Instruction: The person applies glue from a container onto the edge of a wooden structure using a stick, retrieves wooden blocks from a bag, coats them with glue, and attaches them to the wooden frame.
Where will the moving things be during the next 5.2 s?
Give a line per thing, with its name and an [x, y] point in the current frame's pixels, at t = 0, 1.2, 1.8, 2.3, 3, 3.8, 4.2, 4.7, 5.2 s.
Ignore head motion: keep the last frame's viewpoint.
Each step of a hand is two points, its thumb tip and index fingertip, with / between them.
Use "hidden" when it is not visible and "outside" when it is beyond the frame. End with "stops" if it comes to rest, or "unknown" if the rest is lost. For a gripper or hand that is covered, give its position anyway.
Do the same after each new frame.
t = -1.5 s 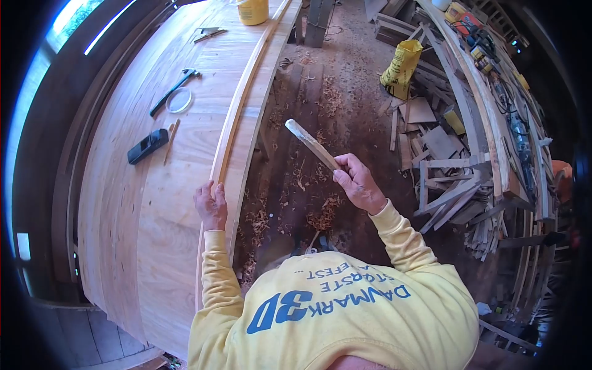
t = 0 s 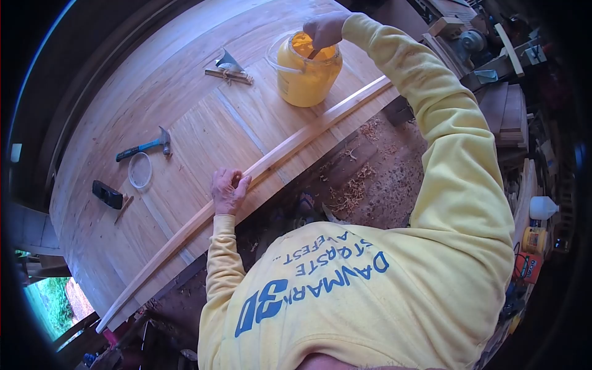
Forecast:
long wooden strip: [254, 172] [289, 163] [302, 162] [302, 160] [307, 156] [313, 153] [314, 152] [317, 149] [318, 148]
thin glue-tipped stick: [314, 53] [401, 110] [415, 102] [415, 100] [418, 95] [418, 97] [420, 93] [404, 106] [410, 103]
left hand: [246, 179]/[238, 177] [282, 175]/[275, 169] [297, 167]/[289, 163] [298, 166]/[287, 161] [306, 161]/[297, 159] [313, 157]/[304, 154] [315, 156]/[306, 153] [318, 154]/[309, 151] [318, 152]/[310, 149]
right hand: [312, 48]/[314, 37] [412, 126]/[408, 131] [421, 115]/[419, 119] [418, 113]/[422, 116] [426, 105]/[426, 111] [425, 107]/[425, 113] [426, 103]/[426, 110] [415, 117]/[417, 122] [418, 114]/[419, 120]

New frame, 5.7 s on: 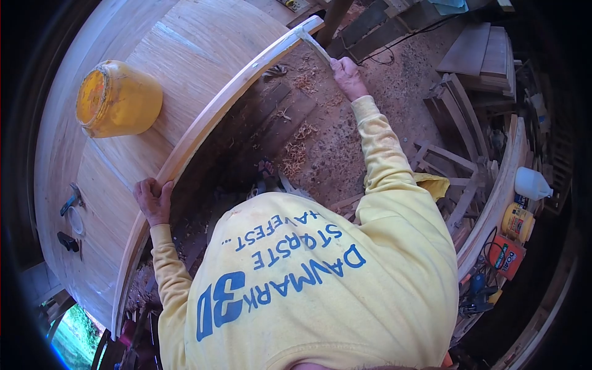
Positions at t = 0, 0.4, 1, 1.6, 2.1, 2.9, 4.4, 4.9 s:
long wooden strip: [166, 177] [165, 176] [167, 172] [168, 171] [169, 169] [168, 171] [155, 198] [157, 195]
thin glue-tipped stick: [316, 47] [318, 46] [320, 47] [307, 51] [325, 40] [300, 59] [275, 79] [273, 69]
left hand: [169, 183]/[154, 183] [168, 181]/[155, 183] [169, 176]/[156, 179] [170, 176]/[157, 179] [172, 175]/[158, 177] [172, 175]/[158, 176] [138, 198]/[133, 201] [138, 196]/[133, 200]
right hand: [331, 60]/[338, 68] [334, 57]/[341, 65] [334, 60]/[340, 67] [324, 64]/[333, 69] [334, 52]/[340, 60] [310, 75]/[318, 82] [289, 95]/[292, 108] [287, 86]/[301, 89]

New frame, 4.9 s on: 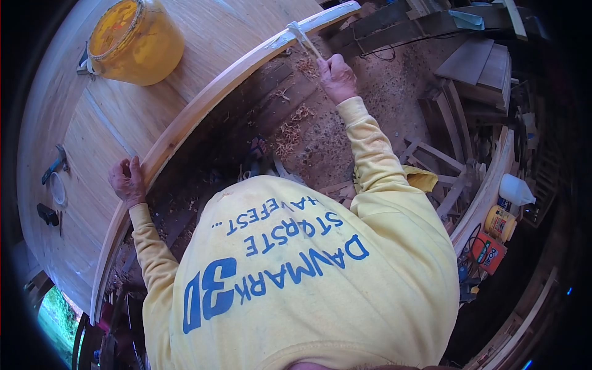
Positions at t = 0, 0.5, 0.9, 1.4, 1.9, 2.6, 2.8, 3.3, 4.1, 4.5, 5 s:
long wooden strip: [156, 158] [155, 159] [155, 159] [155, 158] [155, 160] [156, 159] [153, 161] [156, 157] [155, 160] [156, 158] [201, 116]
thin glue-tipped stick: [306, 42] [300, 55] [307, 51] [363, 21] [360, 24] [274, 71] [335, 37] [369, 17] [336, 47] [367, 79] [341, 86]
left hand: [135, 158]/[128, 162] [135, 156]/[129, 163] [135, 157]/[128, 162] [134, 156]/[128, 162] [135, 155]/[128, 161] [133, 159]/[128, 162] [132, 160]/[128, 163] [131, 158]/[128, 162] [131, 157]/[128, 163] [131, 158]/[127, 163] [301, 66]/[292, 56]
right hand: [318, 60]/[329, 66] [316, 72]/[324, 81] [320, 66]/[327, 76] [369, 33]/[369, 46] [366, 35]/[368, 49] [293, 86]/[304, 92] [344, 55]/[341, 68] [378, 28]/[375, 37] [349, 51]/[354, 61] [371, 61]/[365, 69] [347, 65]/[344, 75]

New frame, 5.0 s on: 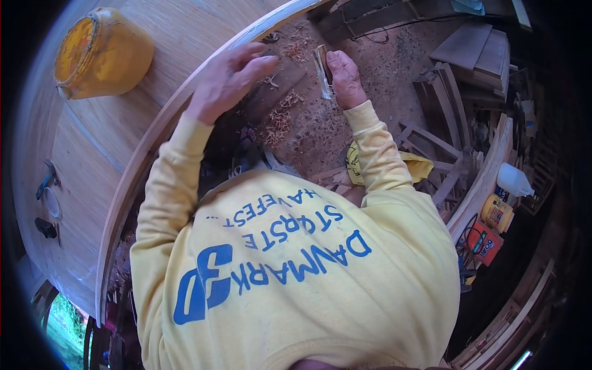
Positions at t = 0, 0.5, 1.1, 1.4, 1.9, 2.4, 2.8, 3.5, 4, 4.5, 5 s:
thin glue-tipped stick: [323, 77] [285, 106] [263, 96] [240, 109] [283, 82] [302, 77] [339, 103] [384, 109] [410, 105] [404, 69] [410, 59]
short broken stick piece: hidden [306, 82] [357, 107] [366, 135] [380, 139] [365, 134] stops
left hand: [271, 62]/[263, 50] [293, 84]/[293, 81] [262, 88]/[265, 82] [236, 102]/[243, 92] [271, 91]/[277, 85] [281, 88]/[290, 84] [320, 98]/[321, 91] [380, 100]/[379, 97] [408, 97]/[410, 95] [406, 62]/[406, 61] [414, 55]/[413, 54]
right hand: [329, 53]/[326, 65] [312, 78]/[313, 86] [365, 103]/[360, 101] [363, 141]/[366, 140] [379, 145]/[373, 147] [300, 103]/[286, 104] [350, 178]/[330, 171] [403, 197]/[398, 199] [413, 186]/[411, 188] [400, 161]/[401, 161] [369, 171]/[369, 171]

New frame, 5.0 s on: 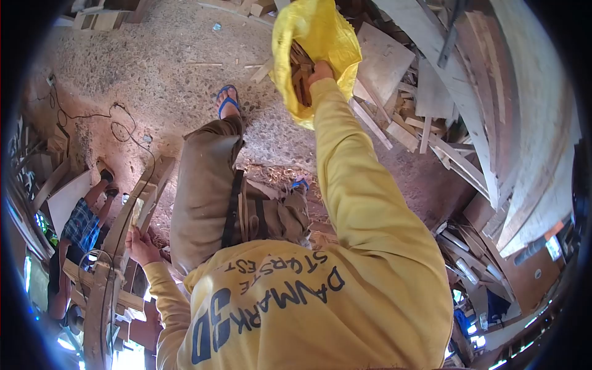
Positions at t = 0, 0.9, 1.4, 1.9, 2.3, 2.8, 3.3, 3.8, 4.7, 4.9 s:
thin glue-tipped stick: [136, 214] [128, 187] [265, 218] [295, 312] [207, 326] [191, 325] [213, 337] [217, 348] [229, 342] [229, 343]
wide flat wooden stick: [306, 85] [333, 148] [289, 249] [314, 313] [274, 313] [233, 342] [240, 339] [240, 335] [246, 347] [236, 343]
left hand: [132, 228]/[132, 227] [123, 212]/[122, 206] [243, 230]/[234, 225] [283, 318]/[273, 313] [206, 326]/[205, 325] [197, 327]/[196, 325] [221, 339]/[219, 337] [226, 347]/[225, 347] [238, 339]/[236, 343] [238, 340]/[235, 344]
right hand: [326, 67]/[326, 63] [334, 148]/[323, 155] [291, 268]/[301, 257] [320, 319]/[321, 309] [284, 321]/[279, 307] [238, 345]/[230, 337] [262, 341]/[250, 335] [244, 338]/[249, 332] [239, 348]/[246, 346] [238, 347]/[240, 339]

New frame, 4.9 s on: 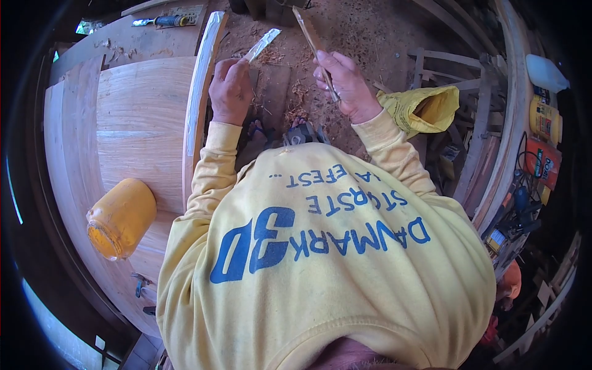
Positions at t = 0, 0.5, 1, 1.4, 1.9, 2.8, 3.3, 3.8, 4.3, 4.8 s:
thin glue-tipped stick: [261, 45] [257, 51] [244, 74] [231, 72] [249, 79] [260, 79] [206, 140] [184, 185] [186, 190] [185, 195]
wide flat wooden stick: [316, 55] [303, 49] [298, 54] [251, 59] [278, 73] [290, 80] [264, 96] [239, 156] [202, 199] [204, 176]
left hand: [244, 70]/[248, 61] [236, 76]/[248, 59] [210, 64]/[218, 55] [207, 64]/[218, 45] [230, 60]/[236, 49] [237, 68]/[244, 58] [187, 146]/[188, 140] [178, 202]/[181, 202] [180, 205]/[182, 208] [189, 209]/[183, 206]
right hand: [322, 55]/[318, 65] [314, 66]/[326, 56] [318, 68]/[320, 63] [278, 74]/[286, 67] [304, 92]/[310, 82] [316, 101]/[321, 94] [284, 104]/[285, 107] [251, 163]/[256, 161] [223, 205]/[225, 195] [223, 186]/[226, 177]

